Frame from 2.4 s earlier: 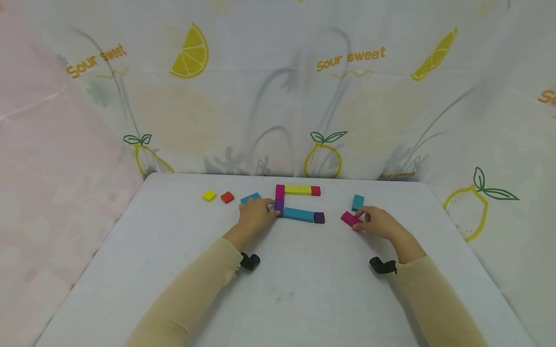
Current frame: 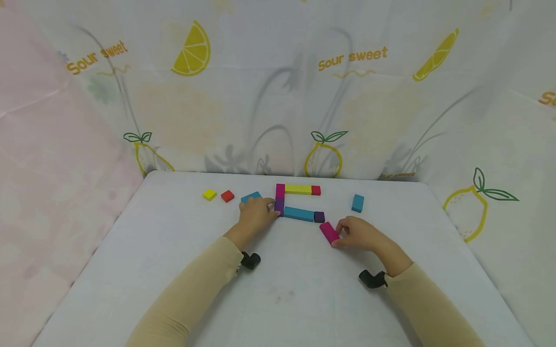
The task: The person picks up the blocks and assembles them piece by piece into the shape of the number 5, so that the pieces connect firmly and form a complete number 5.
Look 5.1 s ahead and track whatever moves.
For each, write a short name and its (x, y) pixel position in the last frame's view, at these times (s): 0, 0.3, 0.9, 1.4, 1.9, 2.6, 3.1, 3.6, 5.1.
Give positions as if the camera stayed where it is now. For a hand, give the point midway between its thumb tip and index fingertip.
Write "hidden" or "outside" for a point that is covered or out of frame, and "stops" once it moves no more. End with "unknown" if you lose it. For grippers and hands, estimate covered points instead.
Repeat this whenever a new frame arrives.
right hand: (331, 241) (329, 237) (326, 234) (323, 234) stops

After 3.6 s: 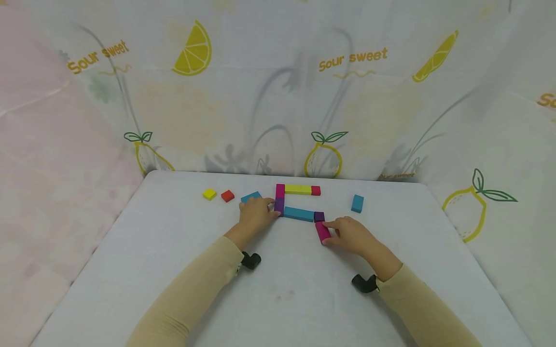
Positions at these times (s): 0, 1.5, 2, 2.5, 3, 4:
left hand: (273, 207) (272, 208) (267, 204) (256, 198) (250, 194) (246, 199)
right hand: (318, 235) (319, 234) (328, 225) (341, 212) (350, 204) (355, 206)

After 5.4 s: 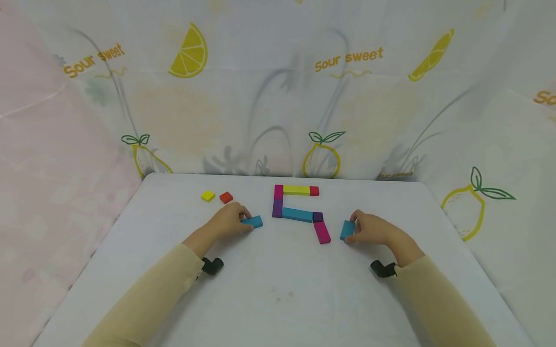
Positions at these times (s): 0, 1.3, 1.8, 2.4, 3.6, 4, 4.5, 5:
blue rectangular block: (347, 230) (333, 253) (328, 255) (323, 255) (320, 255) stops
blue rectangular block: (252, 222) (272, 249) (279, 254) (285, 258) (291, 260) (293, 263) stops
left hand: (246, 224) (267, 250) (275, 256) (281, 260) (281, 262) (283, 263) stops
right hand: (344, 232) (329, 257) (324, 259) (319, 261) stops

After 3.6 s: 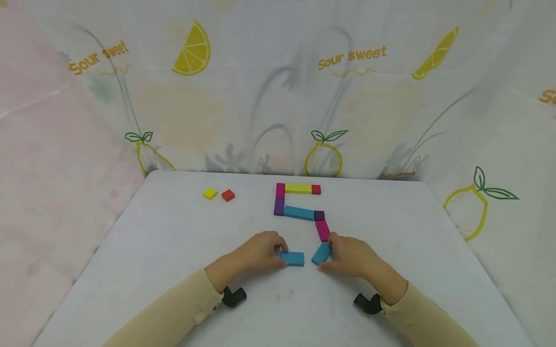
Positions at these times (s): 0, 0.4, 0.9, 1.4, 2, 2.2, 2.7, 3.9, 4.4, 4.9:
right hand: (320, 260) (319, 260) (319, 259) (319, 260) (319, 259) (319, 259) (318, 259) (318, 259) (317, 253) (306, 251)

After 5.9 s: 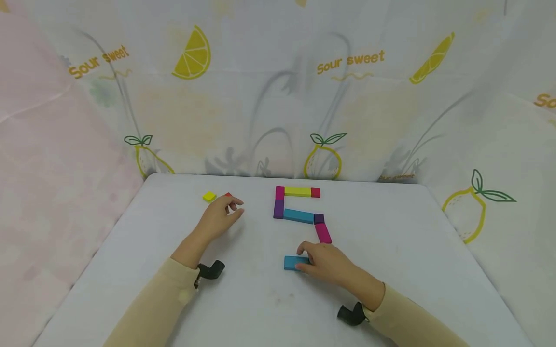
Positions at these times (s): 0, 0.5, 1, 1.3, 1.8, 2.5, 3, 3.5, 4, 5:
red square block: (228, 196) (228, 196) (227, 198) (227, 197) (227, 198) (229, 201) (234, 206) (242, 214) (251, 224) (266, 251)
left hand: (238, 209) (227, 202) (221, 197) (221, 196) (220, 199) (222, 203) (227, 208) (235, 216) (244, 226) (260, 252)

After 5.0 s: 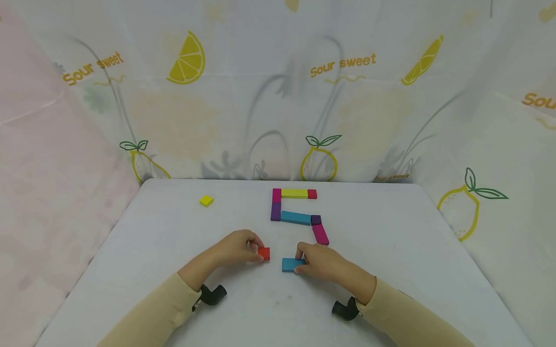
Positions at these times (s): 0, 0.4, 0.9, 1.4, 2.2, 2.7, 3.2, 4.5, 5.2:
red square block: (263, 254) (267, 258) (271, 259) stops
left hand: (258, 255) (261, 259) (265, 259) (267, 260) (270, 261) (269, 262) (270, 261) (245, 224) (217, 206)

